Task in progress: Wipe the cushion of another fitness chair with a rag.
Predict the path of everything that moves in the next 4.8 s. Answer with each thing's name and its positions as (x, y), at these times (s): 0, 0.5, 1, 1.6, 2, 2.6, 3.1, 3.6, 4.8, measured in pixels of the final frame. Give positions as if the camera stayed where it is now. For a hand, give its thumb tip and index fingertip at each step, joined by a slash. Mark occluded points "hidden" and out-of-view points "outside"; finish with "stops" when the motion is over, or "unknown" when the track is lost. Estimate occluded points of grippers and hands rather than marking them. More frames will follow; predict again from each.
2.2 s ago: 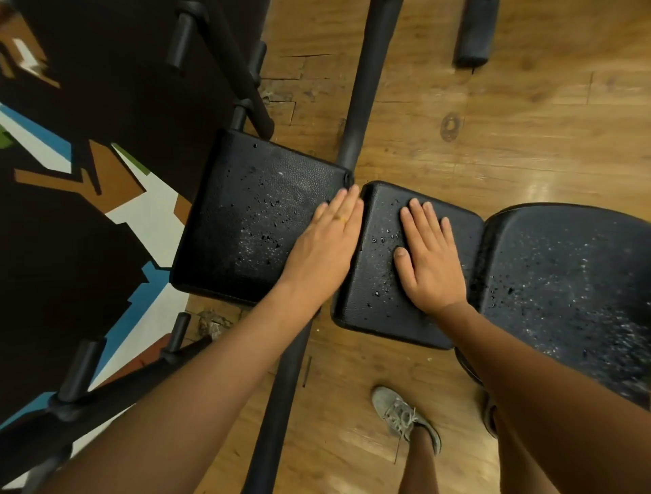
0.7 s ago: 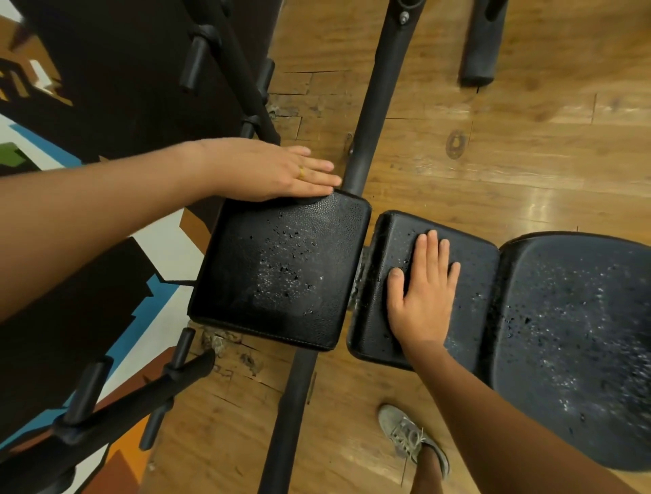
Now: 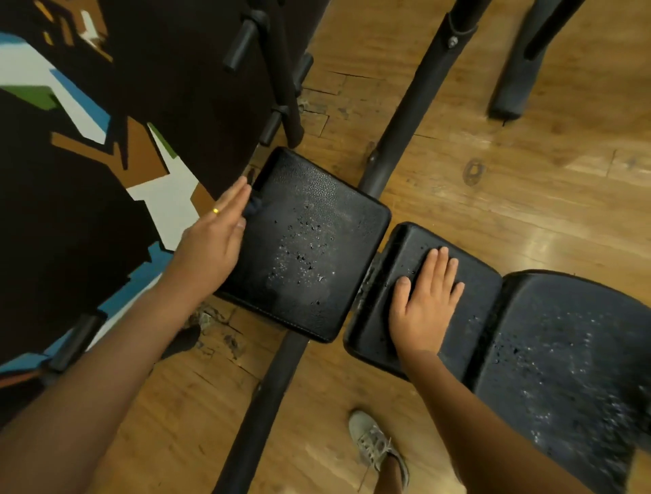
small dark rag: (247, 206) (236, 196) (272, 157) (277, 149) (226, 226) (201, 261) (247, 315) (217, 289) (226, 300)
left hand: (243, 219)/(250, 181) (228, 209)/(224, 178) (258, 161)/(263, 136) (262, 154)/(270, 134) (219, 225)/(230, 200) (187, 269)/(185, 246) (254, 326)/(229, 318) (220, 300)/(195, 291) (242, 311)/(209, 306)
right hand: (409, 277)/(438, 251) (277, 201)/(292, 157) (274, 200)/(295, 158) (275, 199)/(296, 157) (275, 200)/(296, 157) (280, 202)/(291, 155) (263, 266)/(232, 232) stops

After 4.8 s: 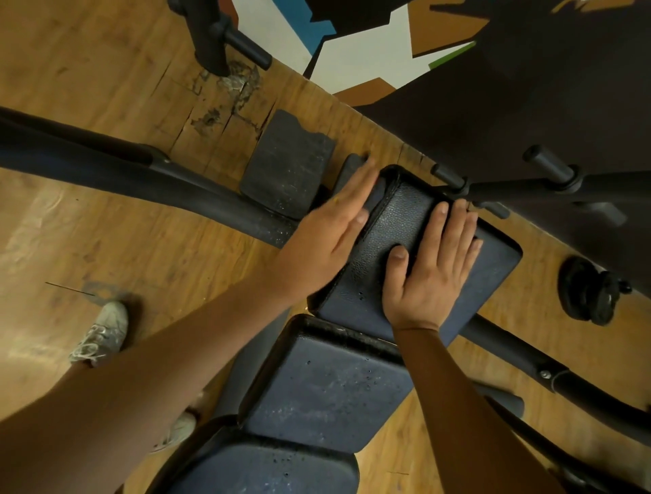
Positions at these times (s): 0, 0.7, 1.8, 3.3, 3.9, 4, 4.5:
small dark rag: (373, 194) (388, 175) hidden hidden (488, 270) (488, 272) hidden
left hand: (361, 215)/(364, 168) (376, 185)/(383, 142) (420, 228)/(462, 208) (488, 273)/(521, 275) (481, 263)/(512, 270) (484, 267)/(516, 272) (432, 241)/(467, 249)
right hand: (407, 241)/(449, 206) (405, 242)/(448, 207) (405, 313)/(440, 329) (387, 331)/(419, 346) stops

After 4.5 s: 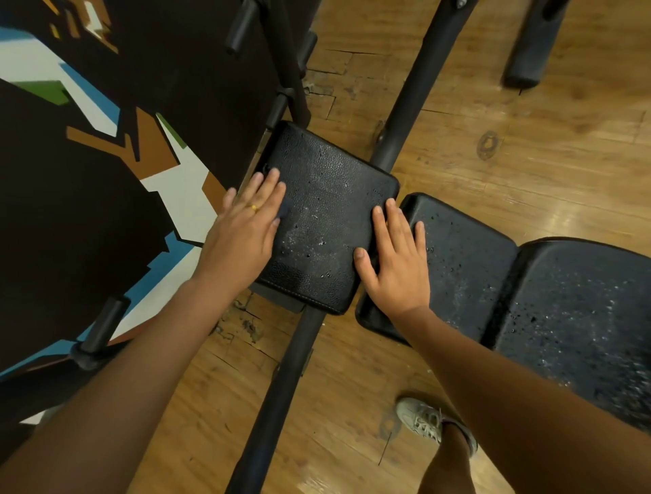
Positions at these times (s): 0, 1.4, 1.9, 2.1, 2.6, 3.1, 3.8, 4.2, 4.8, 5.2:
small dark rag: hidden (287, 191) (271, 249) (294, 267) (320, 285) (338, 259) (353, 247) (376, 186) hidden hidden
left hand: (273, 219)/(280, 183) (276, 200)/(295, 167) (271, 271)/(254, 231) (307, 290)/(279, 257) (327, 315)/(306, 274) (338, 300)/(351, 250) (357, 281)/(377, 243) (388, 199)/(403, 164) (314, 171)/(351, 118) (344, 171)/(392, 131)
right hand: (362, 246)/(382, 207) (364, 244)/(383, 206) (362, 245)/(381, 208) (362, 245)/(381, 207) (363, 245)/(380, 208) (429, 257)/(446, 221) stops

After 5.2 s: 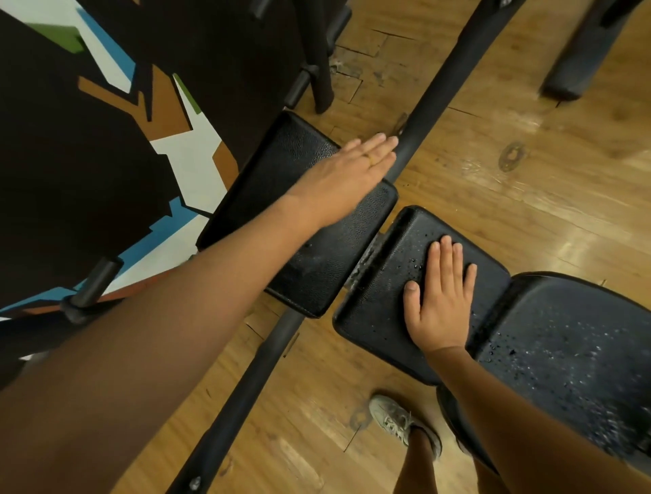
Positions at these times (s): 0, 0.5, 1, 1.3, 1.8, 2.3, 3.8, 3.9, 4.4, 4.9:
small dark rag: hidden hidden (301, 136) (294, 163) (283, 169) (266, 208) (343, 251) (349, 243) (367, 219) hidden
left hand: (342, 174)/(398, 139) (308, 165)/(346, 128) (290, 170)/(322, 136) (268, 197)/(305, 159) (265, 205)/(290, 166) (251, 254)/(271, 210) (324, 286)/(353, 247) (330, 280)/(358, 239) (353, 254)/(374, 214) (371, 221)/(383, 177)

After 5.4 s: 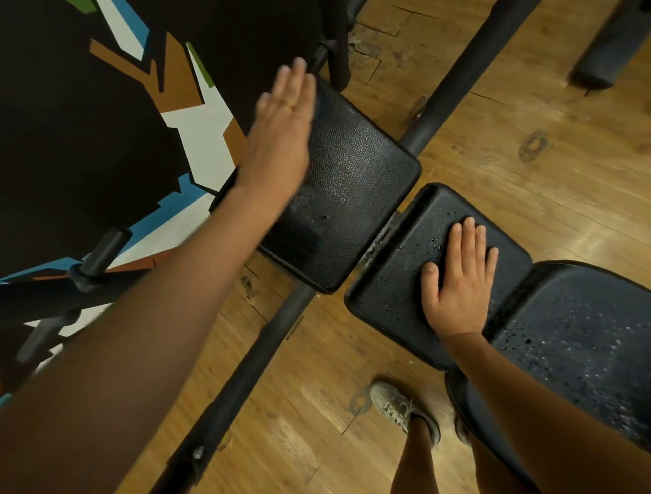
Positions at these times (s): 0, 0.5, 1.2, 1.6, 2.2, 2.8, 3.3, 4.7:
small dark rag: hidden hidden (271, 193) (312, 159) (365, 175) (320, 170) (339, 149) (300, 119)
left hand: (285, 130)/(305, 71) (311, 141)/(354, 90) (262, 237)/(280, 190) (288, 199)/(314, 156) (348, 218)/(375, 172) (304, 219)/(323, 168) (341, 193)/(344, 143) (280, 188)/(243, 159)
right hand: (436, 260)/(462, 225) (436, 259)/(462, 225) (436, 260)/(462, 226) (437, 261)/(463, 226) (437, 260)/(463, 225) (437, 260)/(464, 226) (435, 261)/(460, 226) (312, 135)/(300, 96)

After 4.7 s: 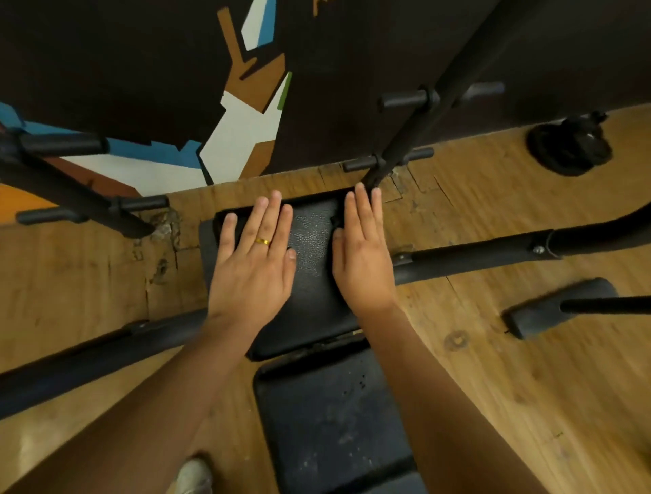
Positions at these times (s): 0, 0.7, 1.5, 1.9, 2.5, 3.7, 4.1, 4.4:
small dark rag: (343, 212) (340, 204) (333, 291) (334, 293) (327, 301) (272, 329) (307, 314) (310, 326)
left hand: (288, 247)/(279, 203) (285, 248)/(278, 204) (288, 249)/(278, 204) (285, 251)/(275, 207) (288, 253)/(280, 209) (279, 267)/(303, 224) stops
right hand: (342, 230)/(355, 198) (343, 215)/(359, 182) (321, 306)/(346, 281) (317, 305)/(349, 291) (311, 309)/(345, 300) (246, 340)/(286, 326) (287, 320)/(322, 314) (295, 333)/(332, 325)

